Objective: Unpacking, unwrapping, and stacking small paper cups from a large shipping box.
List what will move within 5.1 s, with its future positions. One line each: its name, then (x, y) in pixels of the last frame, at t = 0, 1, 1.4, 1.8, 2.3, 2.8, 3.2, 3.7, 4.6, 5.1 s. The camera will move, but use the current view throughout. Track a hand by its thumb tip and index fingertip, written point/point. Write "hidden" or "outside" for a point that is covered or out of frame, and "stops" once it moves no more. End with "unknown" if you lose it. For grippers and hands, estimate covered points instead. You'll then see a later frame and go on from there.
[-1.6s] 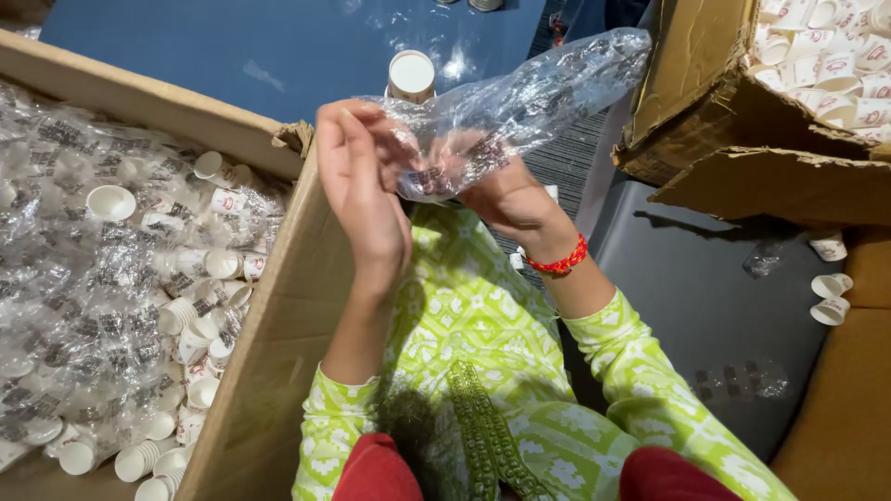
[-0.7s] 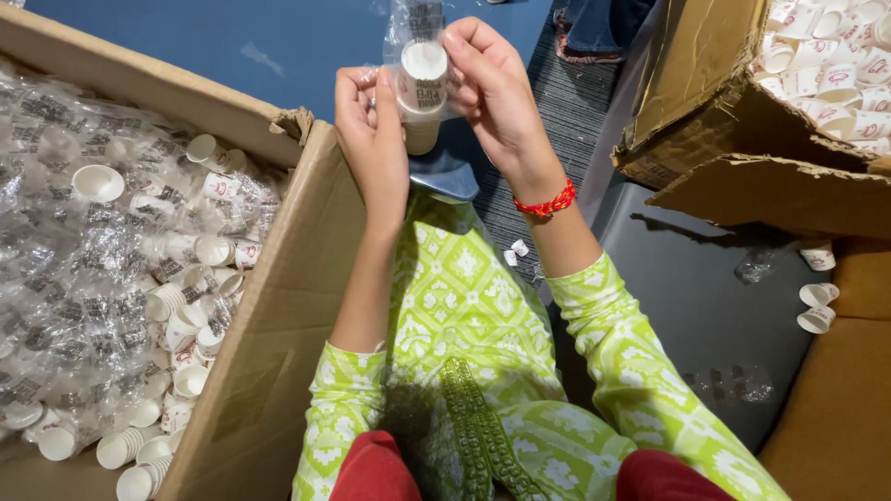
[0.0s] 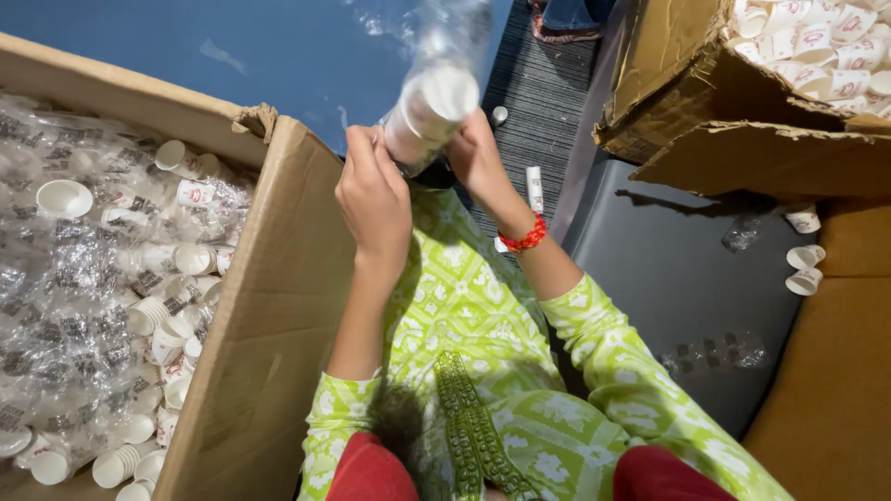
clear plastic sleeve: (443, 70) (521, 209) (541, 192) (523, 218) (508, 268) (450, 49) outside stops
tall stack of paper cups: (429, 114) (530, 207) (531, 201) (520, 236) (508, 267) (450, 49) outside stops
left hand: (380, 139)/(376, 142) (472, 211)/(461, 181) (517, 235)/(507, 199) (537, 253)/(502, 200) (475, 247)/(467, 239) (430, 216)/(379, 172) (361, 249)/(341, 226) (281, 272)/(263, 265) (221, 192)/(218, 177) (287, 272)/(291, 243)
right hand: (438, 123)/(431, 91) (546, 228)/(549, 231) (557, 202)/(572, 209) (531, 248)/(544, 216) (511, 212)/(497, 203) (438, 85)/(463, 32) (435, 34)/outside (502, 222)/(511, 221) (467, 127)/(470, 125) (441, 70)/(452, 73)

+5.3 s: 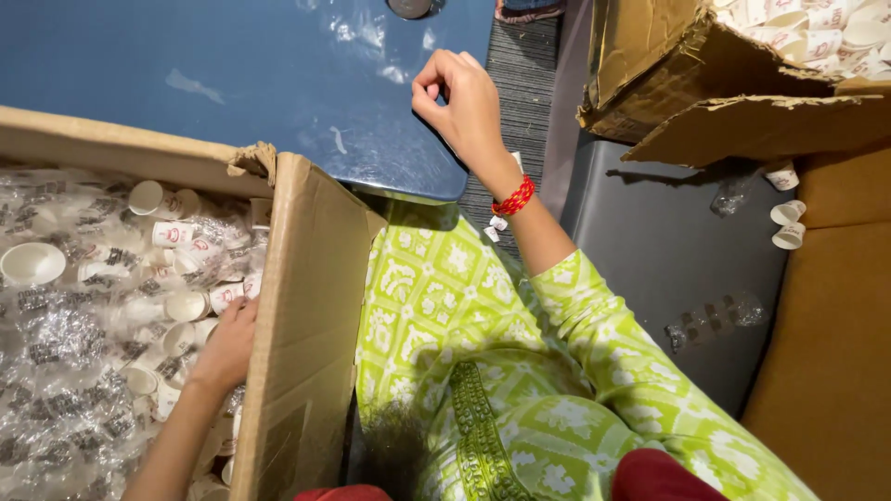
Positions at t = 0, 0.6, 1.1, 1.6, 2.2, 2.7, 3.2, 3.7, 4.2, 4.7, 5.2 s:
stack of white paper cups: hidden (150, 248) (282, 242) (397, 122) stops
short stack of white paper cups: hidden hidden hidden hidden hidden (184, 290) (241, 353) (370, 213) (397, 90) (391, 94) (391, 94)
left hand: (270, 332)/(282, 301) (171, 263)/(134, 232) (332, 309)/(193, 219) (247, 279)/(237, 259) (287, 330)/(290, 323) (175, 305)/(181, 272) (224, 395)/(214, 311) (180, 359)/(83, 279) (279, 337)/(265, 296) (258, 343)/(245, 323) (254, 360)/(255, 350)
right hand: (419, 88)/(430, 92) (415, 91)/(428, 93) (302, 261)/(316, 158) (454, 53)/(471, 26) (433, 60)/(436, 62) (452, 185)/(455, 182) (298, 378)/(281, 263) (340, 241)/(395, 174) (373, 121)/(408, 66) (480, 156)/(533, 119) (508, 158)/(534, 117)

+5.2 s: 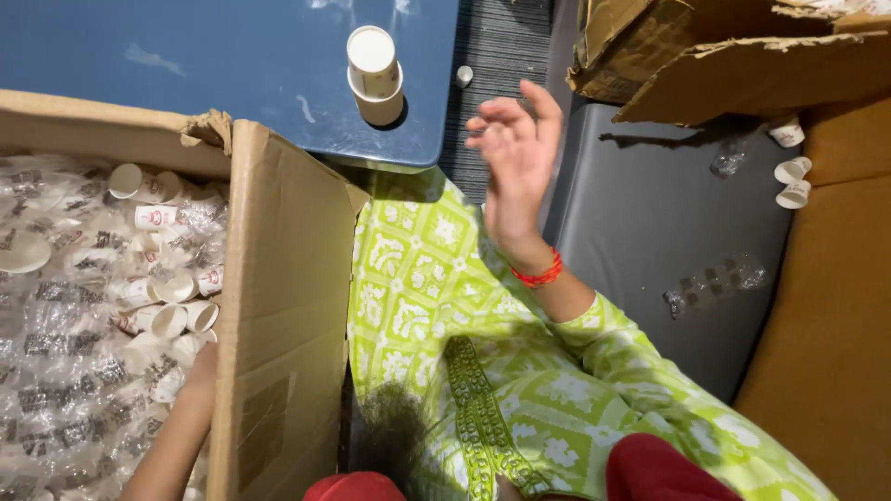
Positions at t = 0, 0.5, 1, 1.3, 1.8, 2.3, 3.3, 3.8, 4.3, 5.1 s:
short stack of white paper cups: hidden hidden (73, 330) (274, 342) (380, 328) (385, 234) (388, 49) (385, 46) (385, 46) hidden
left hand: (265, 351)/(266, 341) (241, 315)/(245, 325) (245, 335)/(232, 287) (270, 364)/(265, 307) (354, 364)/(321, 314) (345, 361)/(298, 287) (279, 353)/(257, 303) (257, 349)/(254, 329) (138, 253)/(108, 282) (225, 309)/(230, 310)
right hand: (502, 125)/(528, 80) (497, 128)/(467, 134) (404, 268)/(408, 206) (323, 359)/(293, 300) (379, 370)/(357, 319) (383, 261)/(370, 206) (363, 104)/(400, 55) (359, 111)/(393, 56) (387, 99)/(427, 35) (251, 362)/(217, 316)

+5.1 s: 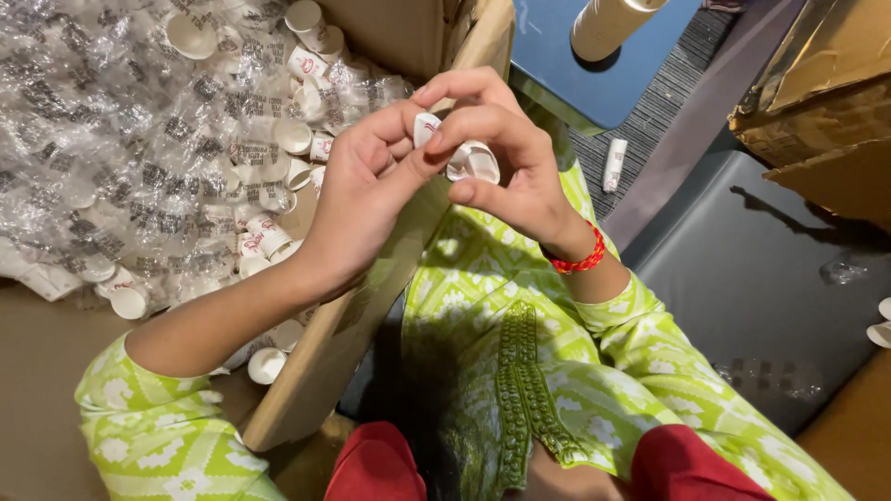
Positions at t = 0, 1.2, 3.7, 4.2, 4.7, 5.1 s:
stack of white paper cups: (607, 28) (607, 28) (607, 28) (607, 28) (607, 28) outside
crumpled paper cup: (459, 153) (573, 281) hidden hidden hidden hidden
short stack of white paper cups: hidden hidden (511, 94) (521, 89) outside outside
left hand: (443, 148)/(441, 153) (416, 147)/(420, 123) (530, 129)/(525, 76) (512, 135)/outside (519, 115)/outside (364, 30)/outside
right hand: (450, 206)/(438, 150) (574, 264)/(567, 263) outside (511, 129)/(523, 50) outside (541, 30)/outside

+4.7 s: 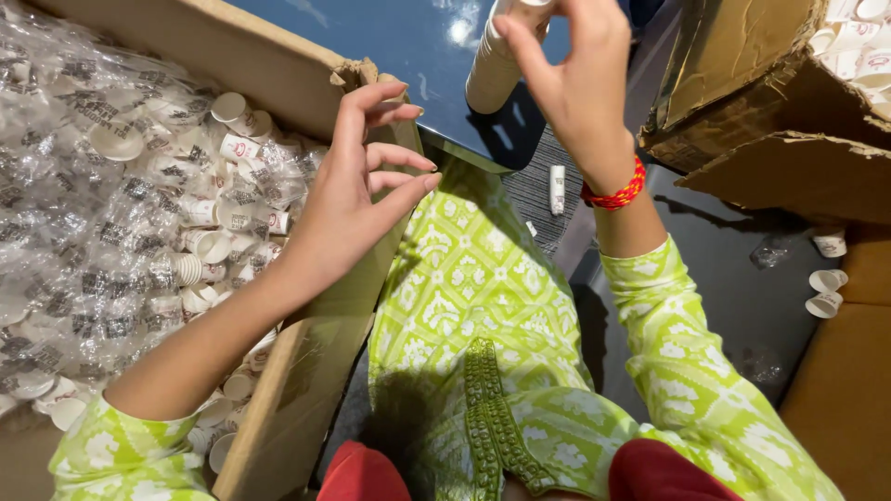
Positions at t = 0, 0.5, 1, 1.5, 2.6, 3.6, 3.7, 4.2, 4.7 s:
stack of white paper cups: (497, 72) (485, 59) (487, 72) (516, 52) stops
short stack of white paper cups: (526, 14) outside (535, 15) outside hidden hidden hidden hidden hidden
clear plastic sleeve with black print: hidden hidden hidden hidden (850, 260) (596, 228) (599, 228) (628, 162) (571, 134)
left hand: (429, 181)/(395, 84) (283, 124)/(266, 100) unknown
right hand: (498, 29)/(528, 3) (451, 95)/(514, 22) (459, 125)/(529, 53) (501, 107)/(585, 50) (690, 169)/(670, 123) (580, 156)/(579, 155) (585, 142)/(582, 148) (545, 189)/(533, 173) (596, 199)/(615, 178)

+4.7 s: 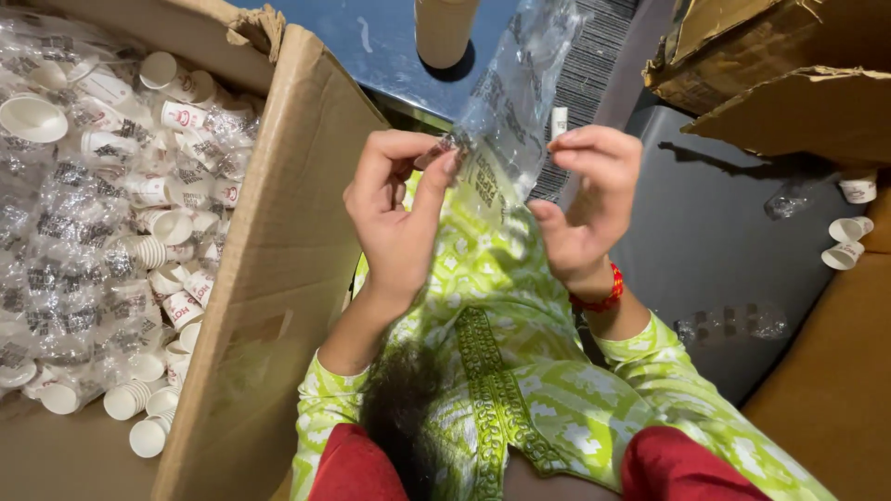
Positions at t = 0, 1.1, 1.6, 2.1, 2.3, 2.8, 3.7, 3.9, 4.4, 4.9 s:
stack of white paper cups: (444, 31) (444, 31) (444, 31) (444, 31) (444, 31) (444, 31) (444, 31) (444, 31) (474, 164) (469, 250)
clear plastic sleeve with black print: (508, 111) (477, 170) (624, 133) (628, 34) (627, 42) outside outside outside (454, 195) (463, 260)
left hand: (443, 158)/(429, 152) (435, 143)/(449, 148) (453, 99)/(445, 57) (442, 115)/(452, 110) (434, 78)/(442, 74) outside (405, 27)/(399, 41) (411, 57)/(402, 48) (481, 69)/(466, 61) (438, 200)/(443, 189)
right hand: (542, 190)/(563, 164) (506, 183)/(485, 184) (494, 89)/(486, 114) (514, 69)/(479, 64) (508, 48)/(501, 62) outside (481, 60)/(487, 66) (479, 62)/(489, 61) (558, 48)/(522, 18) (497, 262)/(445, 213)

